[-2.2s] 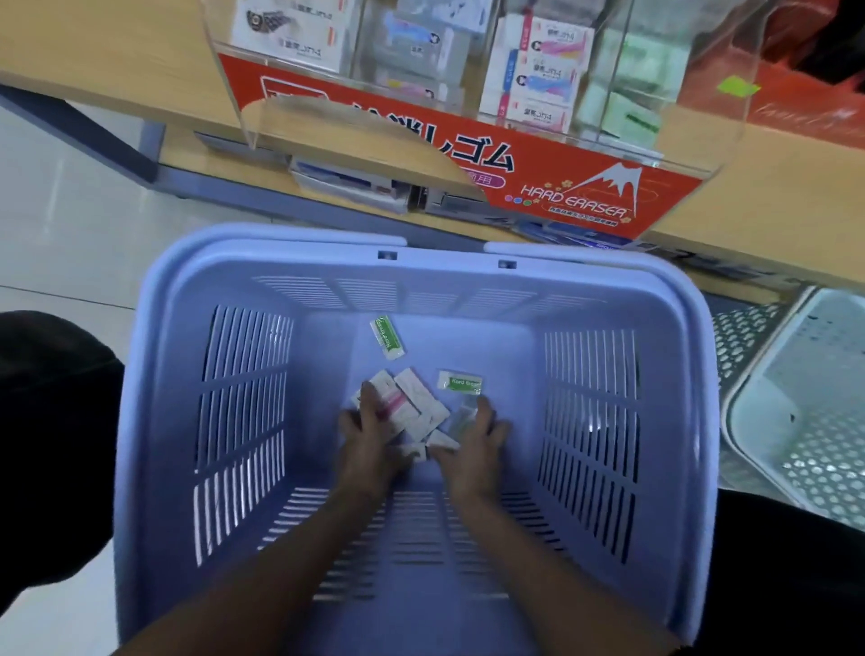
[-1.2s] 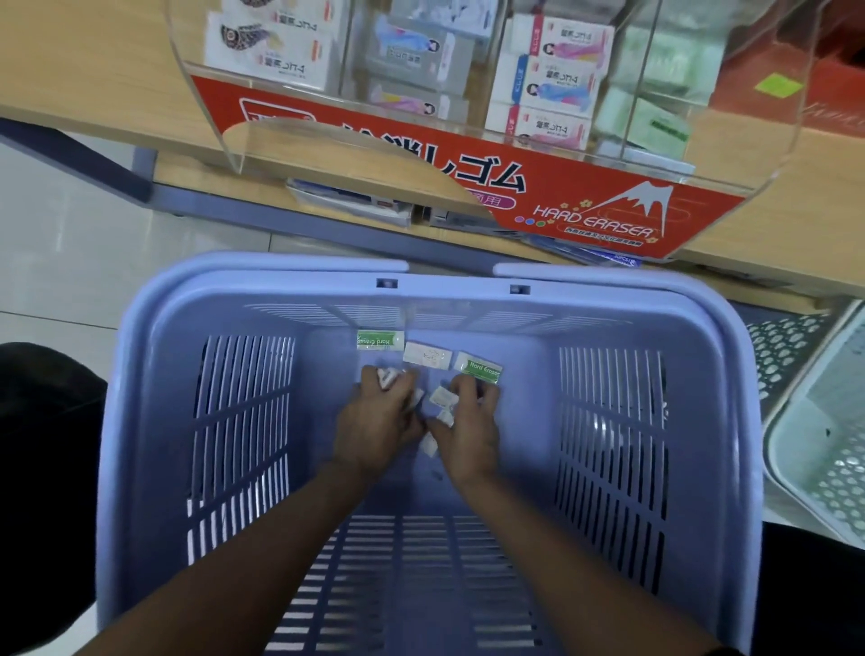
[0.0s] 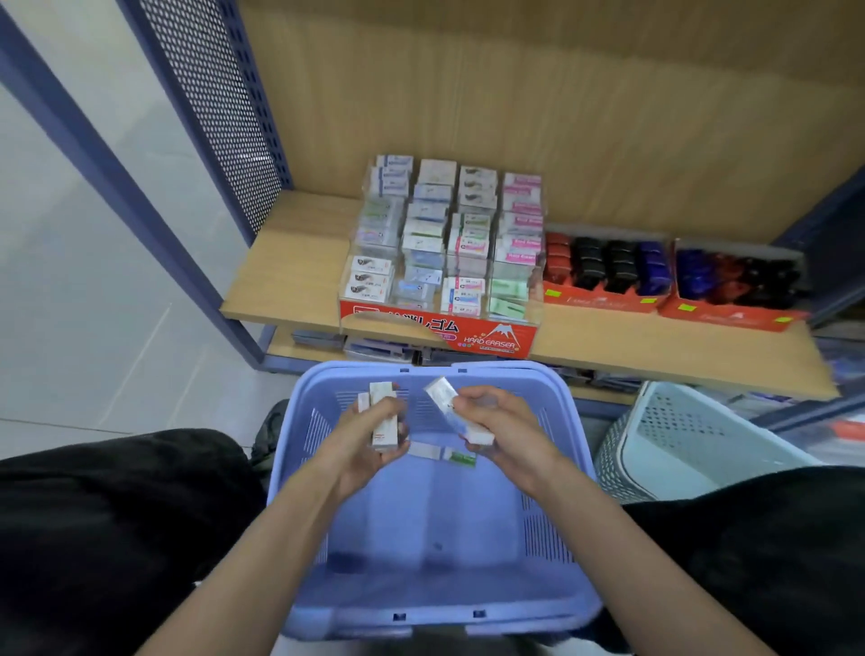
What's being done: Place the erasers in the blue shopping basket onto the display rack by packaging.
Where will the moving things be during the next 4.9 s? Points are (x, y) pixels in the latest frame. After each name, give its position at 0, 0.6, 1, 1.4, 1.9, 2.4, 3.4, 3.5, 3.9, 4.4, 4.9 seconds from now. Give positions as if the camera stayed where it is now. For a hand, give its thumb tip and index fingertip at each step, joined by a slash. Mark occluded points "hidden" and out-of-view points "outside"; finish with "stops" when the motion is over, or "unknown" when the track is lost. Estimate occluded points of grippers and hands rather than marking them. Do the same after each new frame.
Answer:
pink and white Hard Eraser: (364, 403) (355, 295) (366, 250) (374, 217) (391, 212) (348, 201) (378, 227) (377, 228) (360, 225) (347, 204) (358, 225)
white eraser with green feather: hidden hidden hidden hidden hidden hidden hidden hidden hidden (379, 216) (388, 241)
white eraser with green edge: hidden hidden hidden hidden hidden hidden hidden hidden hidden (363, 187) (374, 214)
white eraser with blue edge: (443, 396) (429, 318) (432, 283) (439, 235) (459, 217) (429, 201) (424, 164) (424, 164) (424, 164) hidden hidden
white eraser with blue edge: (384, 413) (379, 322) (383, 278) (388, 242) (405, 233) (370, 209) (438, 216) (436, 222) (433, 235) (425, 206) (426, 203)
translucent eraser with green print: (474, 431) (500, 356) (499, 278) (483, 209) (503, 189) (487, 190) (458, 192) (459, 202) (457, 201) stops
left hand: (411, 405)/(404, 391) (420, 300)/(401, 283) (431, 261)/(421, 250) (447, 226)/(435, 221) (443, 221)/(434, 211) (393, 177)/(387, 188) (434, 217)/(418, 213) (435, 221)/(420, 215) (413, 215)/(397, 214) (385, 188)/(384, 188) (399, 214)/(390, 214)
right hand: (450, 401)/(453, 396) (482, 324)/(479, 327) (446, 273)/(443, 277) (440, 233)/(446, 217) (469, 229)/(470, 192) (438, 205)/(445, 198) (428, 209)/(424, 193) (429, 217)/(422, 197) (438, 241)/(447, 224) (422, 224)/(446, 218) (437, 226)/(457, 198)

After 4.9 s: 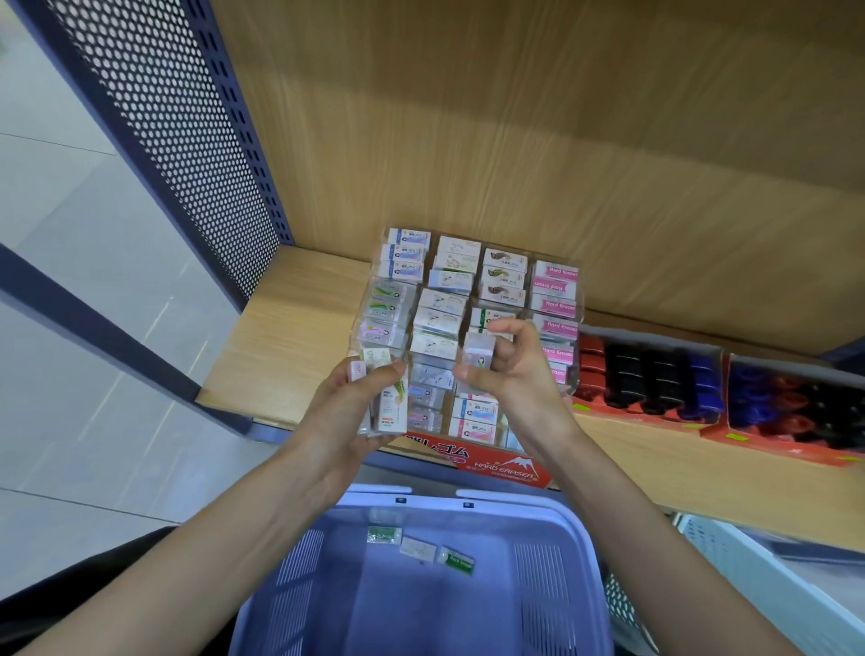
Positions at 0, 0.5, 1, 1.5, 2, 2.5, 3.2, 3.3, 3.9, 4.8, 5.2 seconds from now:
pink and white Hard Eraser: (357, 371) (367, 382) (337, 401) (315, 395) (328, 397) (311, 406) (288, 417) (290, 416) (319, 430) (322, 393) (338, 422)
white eraser with orange feather: hidden hidden hidden hidden hidden (364, 453) (312, 455) (315, 452) (347, 430) (344, 419) (365, 413)
white eraser with green feather: (392, 403) (403, 416) (367, 435) (349, 427) (377, 418) (436, 397) (366, 382) stops
white eraser with green edge: (377, 360) (389, 366) (362, 377) (338, 386) (350, 389) (376, 423) (332, 415) (336, 410) (392, 374) (449, 355) (435, 340)
translucent eraser with green print: (477, 357) (461, 395) (456, 434) (416, 408) hidden hidden hidden hidden (418, 418) stops
left hand: (408, 362)/(397, 359) (435, 379)/(422, 364) (394, 401)/(384, 393) (371, 390)/(362, 382) (383, 379)/(379, 376) (392, 408)/(393, 398) (340, 405)/(332, 399) (345, 401)/(337, 392) (358, 382)/(373, 390) (361, 386)/(359, 387) (367, 394)/(373, 386)
right hand: (454, 366)/(481, 327) (446, 401)/(459, 382) (451, 436)/(447, 386) (408, 389)/(431, 382) (381, 415)/(385, 399) (444, 408)/(441, 387) (383, 369)/(376, 370) (384, 373)/(380, 371) (410, 359)/(403, 353) (456, 365)/(469, 355) (451, 345)/(458, 352)

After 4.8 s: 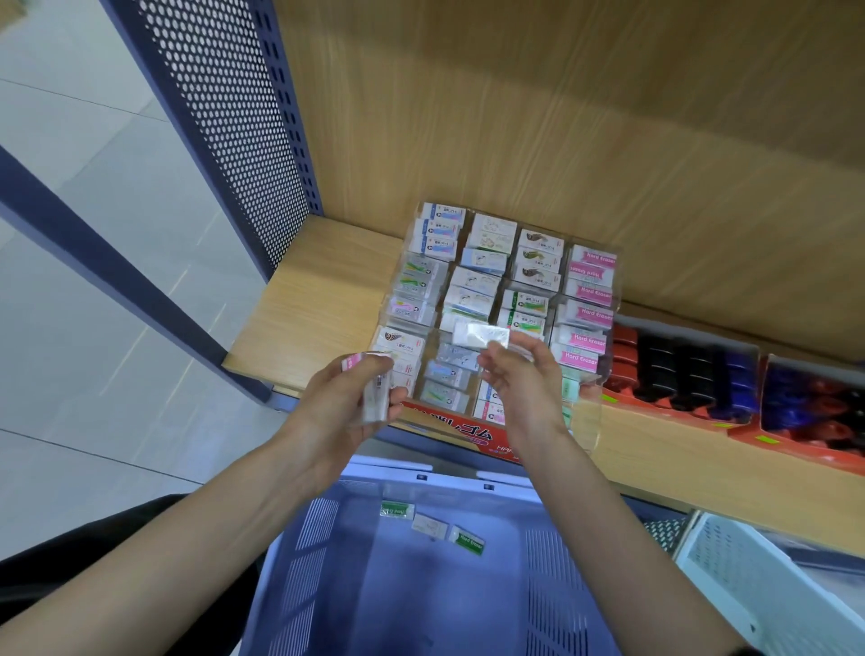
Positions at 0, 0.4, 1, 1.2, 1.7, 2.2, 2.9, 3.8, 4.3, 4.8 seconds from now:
pink and white Hard Eraser: (357, 364) (370, 395) (372, 399) (363, 420) (376, 388) (362, 399) (376, 379) (576, 356) (580, 328) (580, 328)
white eraser with orange feather: (377, 392) (397, 388) (411, 377) (431, 373) (398, 339) stops
white eraser with green edge: (481, 335) (465, 320) stops
left hand: (395, 360)/(393, 361) (400, 368)/(405, 362) (396, 365)/(405, 362) (379, 376)/(382, 383) (365, 371)/(357, 369) (353, 373)/(349, 369) (356, 374)/(350, 367) (522, 384)/(506, 380) (440, 521)/(448, 520) (377, 602)/(399, 534)
right hand: (488, 347)/(503, 337) (481, 326)/(489, 333) (433, 394)/(432, 376) (453, 380)/(447, 368) (426, 334)/(422, 330) (397, 326)/(384, 325) (418, 346)/(401, 329) (589, 373)/(599, 353) (552, 425)/(547, 417) (440, 589)/(459, 522)

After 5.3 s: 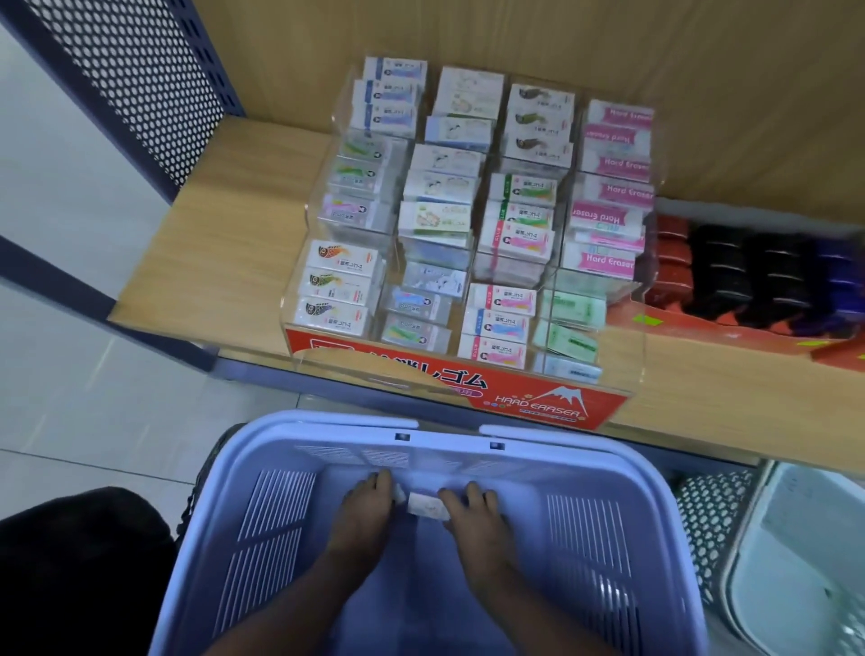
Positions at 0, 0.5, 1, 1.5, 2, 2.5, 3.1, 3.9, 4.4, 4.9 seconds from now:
green and white Hard Eraser: (397, 494) (404, 522) (376, 493) (334, 449) hidden hidden (344, 419) (396, 387) (372, 359) (340, 316)
green and white Hard Eraser: (483, 529) (493, 539) (632, 611) (658, 420) (592, 324) (619, 326) (634, 316) hidden hidden hidden
white eraser with pale pink print: (428, 507) (451, 537) outside (415, 396) (331, 338) (392, 346) (400, 363) (489, 323) (529, 275) (467, 135)
left hand: (397, 534)/(391, 511) (462, 562)/(447, 507) outside/(503, 593) (404, 385)/(425, 379) (326, 330)/(351, 322) (389, 336)/(405, 343) (397, 360)/(418, 351) (477, 319)/(498, 311) (391, 322)/(417, 280) (353, 294)/(341, 277)
right hand: (435, 551)/(441, 502) (476, 544)/(460, 498) (570, 613)/(573, 505) (594, 417)/(598, 360) (572, 283)/(589, 275) (629, 307)/(647, 302) (649, 317)/(663, 308) (581, 231)/(561, 223) (535, 266)/(545, 253) (450, 134)/(455, 131)

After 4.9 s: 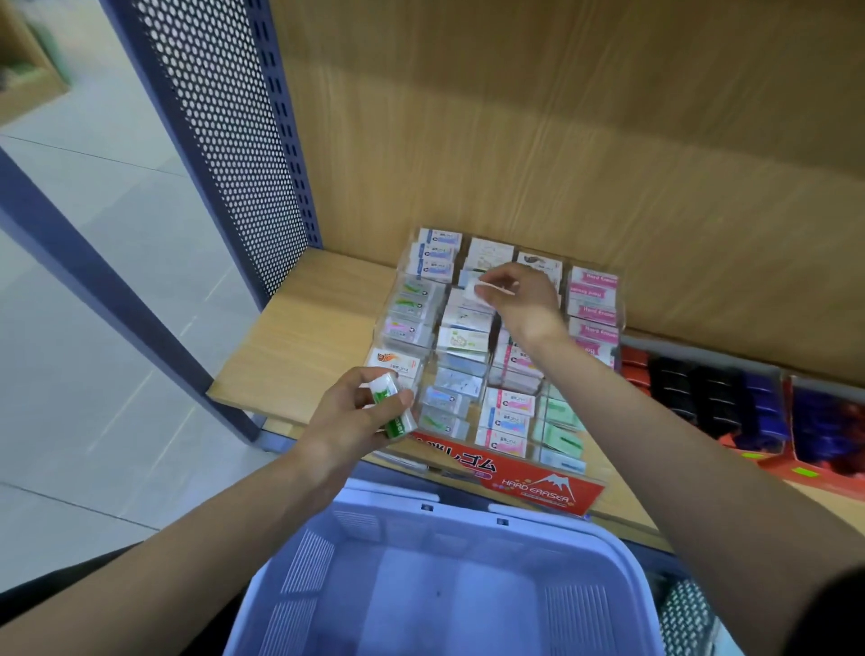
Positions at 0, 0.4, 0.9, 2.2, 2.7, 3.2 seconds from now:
green and white Hard Eraser: (392, 406) (401, 399) (411, 402) (485, 444) (592, 368) (587, 366)
left hand: (409, 392)/(399, 379) (408, 381)/(393, 377) (422, 382)/(402, 377) (486, 416)/(472, 426) (472, 465)/(478, 438) (467, 462)/(472, 436)
right hand: (477, 287)/(480, 284) (491, 281)/(482, 272) (470, 348)/(474, 324) (491, 459)/(488, 425) (603, 378)/(601, 343) (596, 378)/(592, 345)

